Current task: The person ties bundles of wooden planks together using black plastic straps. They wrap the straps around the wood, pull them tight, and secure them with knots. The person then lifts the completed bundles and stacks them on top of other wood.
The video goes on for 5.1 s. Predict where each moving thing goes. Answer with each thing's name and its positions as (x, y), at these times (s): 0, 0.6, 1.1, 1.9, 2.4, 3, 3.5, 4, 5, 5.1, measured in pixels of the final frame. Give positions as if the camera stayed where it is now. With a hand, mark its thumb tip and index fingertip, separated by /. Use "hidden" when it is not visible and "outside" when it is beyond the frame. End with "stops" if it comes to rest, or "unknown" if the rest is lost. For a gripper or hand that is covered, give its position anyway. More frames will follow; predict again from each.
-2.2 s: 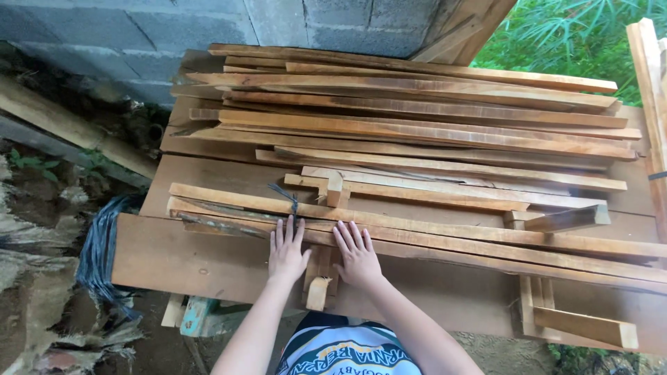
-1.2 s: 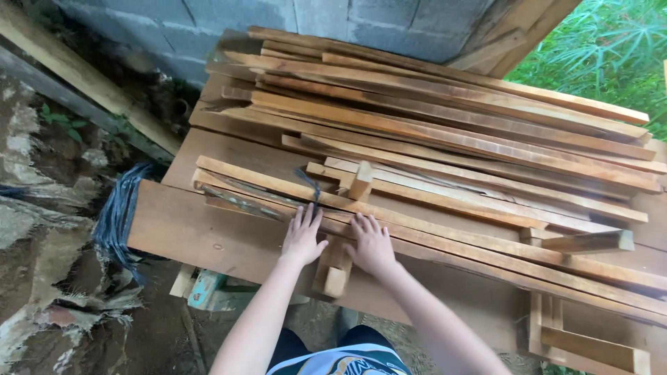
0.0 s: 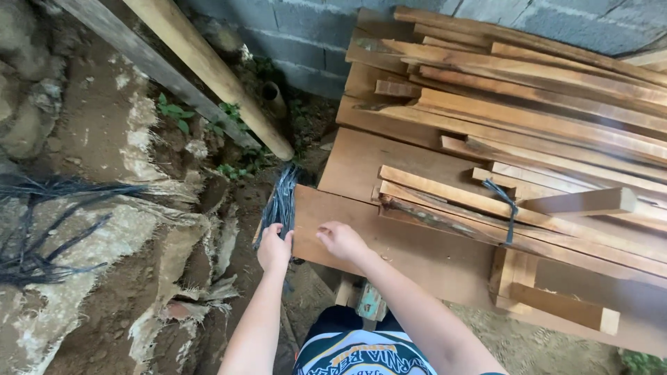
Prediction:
black plastic strap: hidden hidden (300, 229) (307, 215) (363, 192) (434, 228) (545, 272) (649, 316) (661, 335) (661, 331)
bundle of wooden planks: (573, 242) (573, 242) (573, 242) (573, 242) (573, 242) (573, 242) (573, 242) (573, 242) (545, 289) (547, 288)
left hand: (292, 233)/(282, 229) (283, 227)/(275, 221) (295, 233)/(292, 232) (298, 223)/(297, 225) (301, 219)/(290, 222) (424, 225)/(417, 216) (535, 272)/(528, 263) (595, 290)/(581, 272) (613, 329)/(626, 287) (614, 328)/(628, 286)
right hand: (319, 235)/(320, 230) (310, 233)/(313, 229) (300, 221)/(306, 216) (310, 219)/(301, 223) (358, 182)/(351, 190) (422, 215)/(425, 219) (540, 270)/(531, 270) (643, 316)/(635, 314) outside/(625, 324) outside/(625, 323)

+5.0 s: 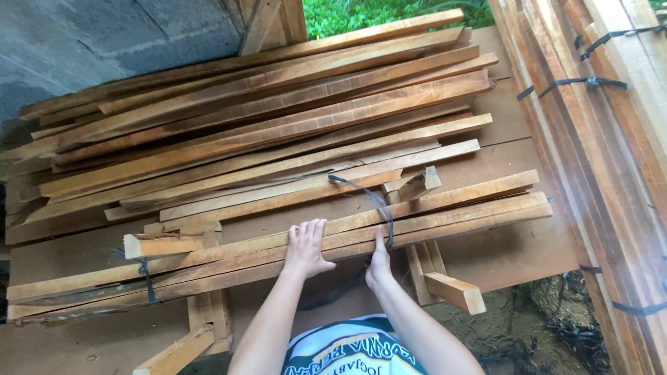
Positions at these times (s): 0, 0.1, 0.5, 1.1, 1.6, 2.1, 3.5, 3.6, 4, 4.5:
black plastic strap: (389, 237) (388, 234) (390, 238) (388, 241) (390, 237) (390, 251) (392, 309) (387, 299) (378, 292) (374, 289)
left hand: (331, 267)/(323, 221) (330, 265)/(322, 219) (334, 269)/(322, 223) (366, 228)/(353, 220) (352, 264)/(350, 215) (366, 247)/(354, 222) (338, 313)/(338, 313) (338, 300)/(339, 303) (339, 212)/(335, 216) (362, 209)/(362, 218)
right hand: (376, 222)/(375, 240) (372, 220)/(375, 239) (380, 232)/(372, 239) (379, 227)/(370, 235) (383, 223)/(376, 232) (379, 255)/(374, 261) (365, 275)/(362, 279) (369, 273)/(369, 275) (368, 261)/(364, 262) (367, 260)/(362, 259)

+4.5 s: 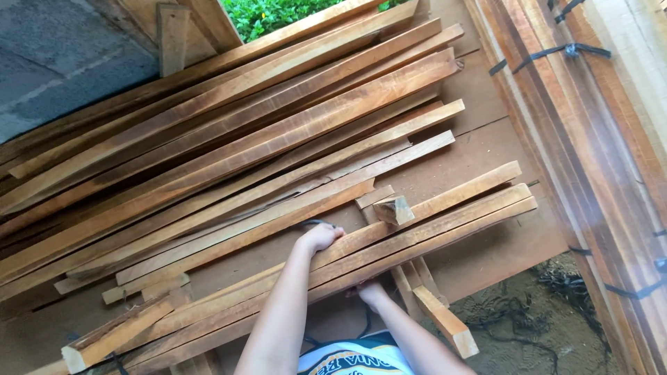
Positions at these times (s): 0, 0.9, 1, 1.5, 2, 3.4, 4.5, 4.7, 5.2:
black plastic strap: (367, 312) (353, 275) (354, 269) (355, 261) (351, 258) (349, 264) (358, 262) (356, 246) (344, 237)
bundle of wooden planks: (297, 276) (295, 285) (292, 286) (296, 284) (290, 286) stops
left hand: (342, 232)/(344, 240) (350, 245)/(351, 236) (350, 246)/(351, 236) (352, 247)/(352, 235) (347, 255)/(347, 239) (349, 252)/(346, 239) (340, 234)/(347, 238) (339, 231)/(342, 240) (346, 223)/(346, 225)
right hand: (357, 279)/(352, 277) (363, 248)/(351, 272) (363, 249)/(353, 272) (359, 250)/(357, 267) (360, 261)/(358, 275) (364, 257)/(352, 281) (355, 247)/(346, 259) (358, 241)/(344, 232) (339, 245)/(339, 237)

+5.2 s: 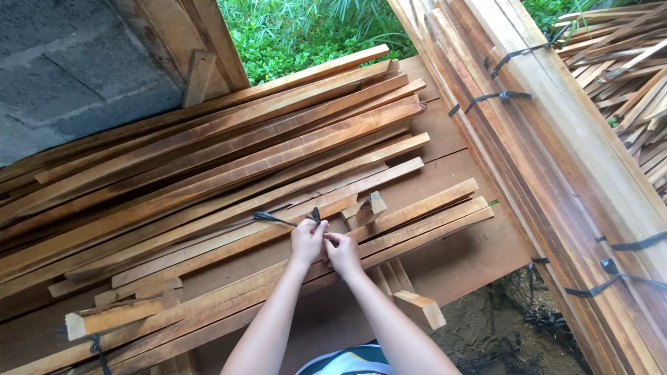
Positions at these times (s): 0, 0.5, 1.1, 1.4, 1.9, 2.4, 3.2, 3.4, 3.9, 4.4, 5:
left hand: (326, 224)/(326, 226) (324, 226)/(321, 244) (326, 227)/(329, 234) (330, 232)/(332, 235) (330, 237)/(329, 236) (327, 235)/(328, 238) (326, 232)/(327, 235) (325, 231)/(326, 238) (322, 219)/(328, 226) (314, 222)/(321, 228) (325, 226)/(332, 235)
right hand: (320, 243)/(320, 238) (329, 235)/(326, 245) (335, 231)/(329, 234) (335, 227)/(330, 232) (335, 246)/(331, 231) (338, 244)/(335, 243) (329, 248)/(325, 244) (328, 243)/(323, 230) (325, 236)/(324, 245) (326, 254)/(325, 256) (328, 253)/(326, 257)

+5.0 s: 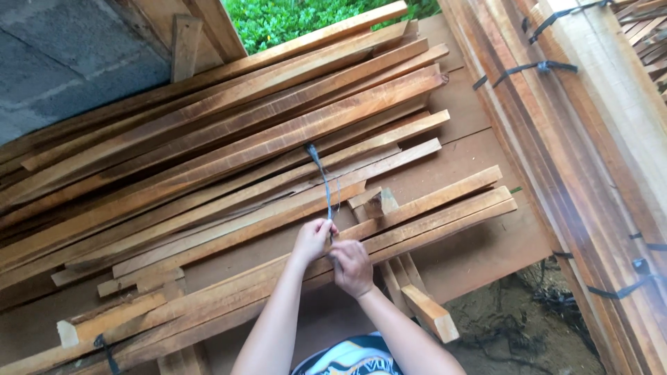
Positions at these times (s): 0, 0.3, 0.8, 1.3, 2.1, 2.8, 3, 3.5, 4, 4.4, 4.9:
left hand: (331, 222)/(337, 231) (325, 218)/(330, 223) (320, 216)/(328, 225) (329, 287)/(303, 252) (334, 223)/(340, 235) (324, 219)/(334, 226) (329, 219)/(335, 225) (330, 220)/(336, 231) (343, 245)/(338, 238) (338, 242)/(335, 238) (330, 220)/(339, 228)

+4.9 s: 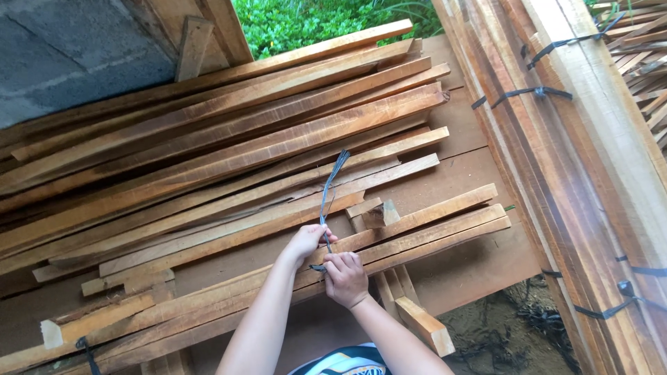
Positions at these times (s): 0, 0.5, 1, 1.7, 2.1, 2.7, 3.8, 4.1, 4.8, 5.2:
black plastic strap: (329, 247) (326, 248) (322, 251) (323, 240) (327, 241) (328, 236) (336, 231) stops
left hand: (325, 225)/(334, 234) (323, 228)/(331, 235) (319, 229)/(327, 232) (318, 237)/(323, 238) (315, 235)/(322, 236) (324, 233)/(325, 233) (335, 226)/(337, 235) (332, 218)/(335, 230) (333, 235)/(335, 241) (335, 232)/(334, 235)
right hand: (324, 268)/(324, 268) (325, 267)/(322, 268) (320, 273)/(318, 274) (330, 235)/(329, 231) (339, 247)/(329, 233) (328, 241)/(327, 238) (333, 236)/(330, 247) (335, 236)/(329, 239) (338, 230)/(334, 236) (337, 230)/(336, 236)

